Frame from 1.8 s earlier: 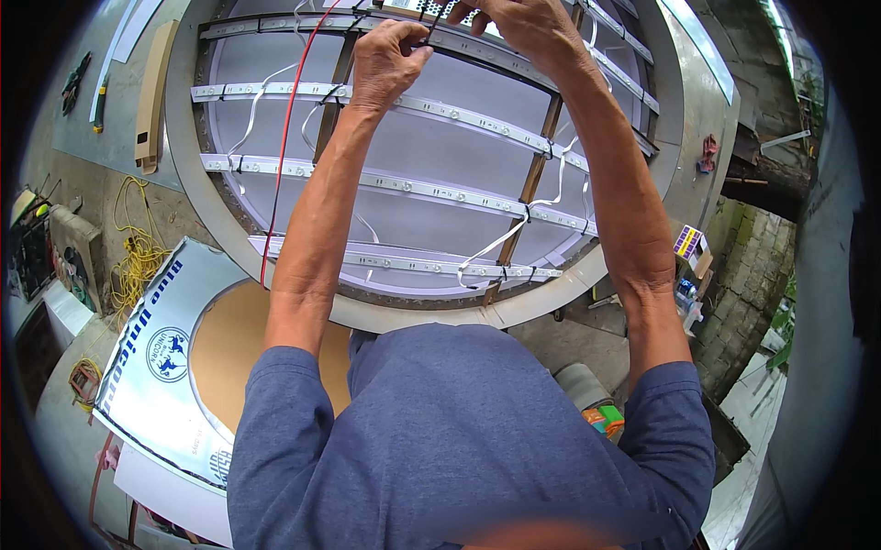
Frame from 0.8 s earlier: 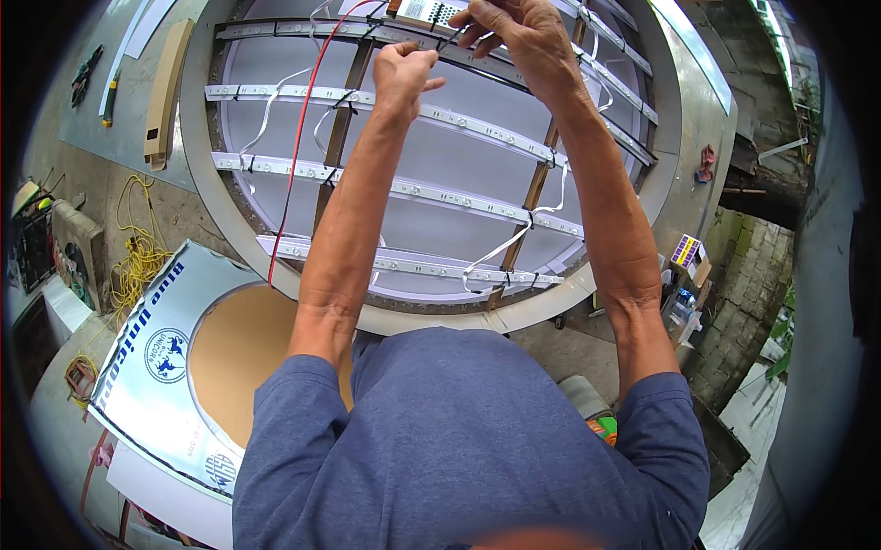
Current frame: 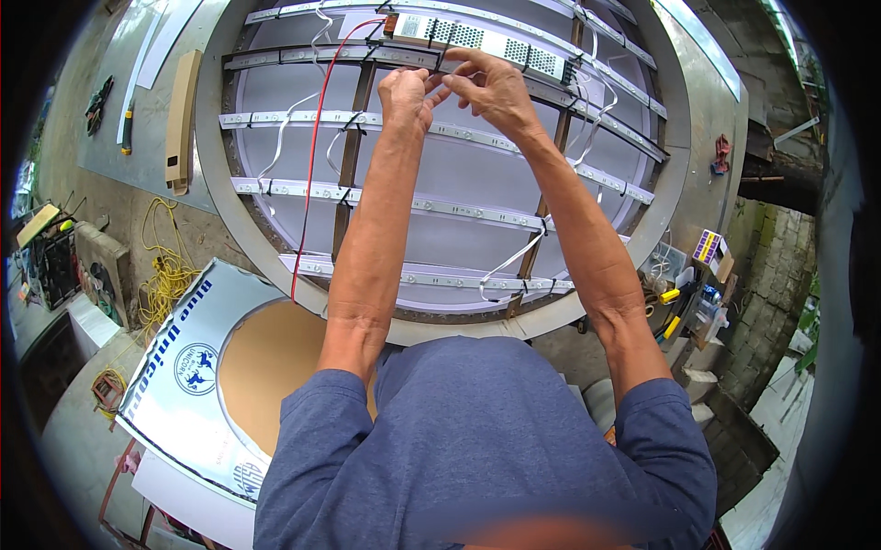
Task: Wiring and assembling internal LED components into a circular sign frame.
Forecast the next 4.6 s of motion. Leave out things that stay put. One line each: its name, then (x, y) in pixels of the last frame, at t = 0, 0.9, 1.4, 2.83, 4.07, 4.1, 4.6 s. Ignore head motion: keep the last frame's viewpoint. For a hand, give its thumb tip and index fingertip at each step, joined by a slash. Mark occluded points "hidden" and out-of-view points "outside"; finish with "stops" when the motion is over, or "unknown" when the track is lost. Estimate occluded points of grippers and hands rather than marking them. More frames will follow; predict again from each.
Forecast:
cream-handled scissors: hidden hidden hidden hidden (624, 313) (623, 312) (652, 368)
black zip tie: (438, 66) (435, 74) (436, 76) hidden (410, 68) (408, 69) (421, 64)
left hand: (424, 71)/(425, 66) (413, 63)/(423, 64) (422, 67)/(426, 63) (416, 66)/(410, 74) stops
right hand: (445, 78)/(446, 60) (440, 72)/(442, 69) (444, 81)/(446, 75) (663, 286)/(669, 279) (644, 318)/(643, 309) (643, 320)/(642, 311) (651, 376)/(651, 360)

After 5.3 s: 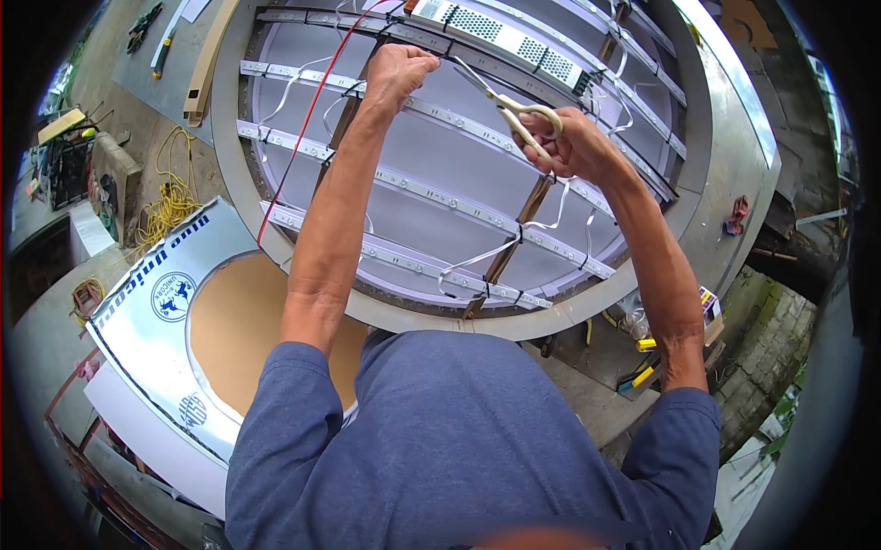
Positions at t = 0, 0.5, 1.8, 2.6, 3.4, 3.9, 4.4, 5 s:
cream-handled scissors: (509, 107) (493, 96) (493, 79) (571, 117) (651, 336) (566, 370) (607, 343) (605, 350)
black zip tie: (445, 54) (443, 58) (444, 60) (430, 96) (348, 361) (533, 421) (593, 415) hidden
left hand: (439, 63)/(436, 65) (438, 64)/(436, 62) (439, 71)/(438, 69) (414, 99)/(426, 107) (308, 329)/(322, 325) (525, 419)/(533, 417) (585, 414)/(591, 411) (599, 390)/(626, 386)
right hand: (527, 116)/(523, 138) (508, 106)/(506, 122) (502, 85)/(502, 106) (583, 154)/(570, 146) (641, 332)/(643, 323) (560, 372)/(563, 367) (603, 354)/(609, 347) (631, 345)/(631, 335)

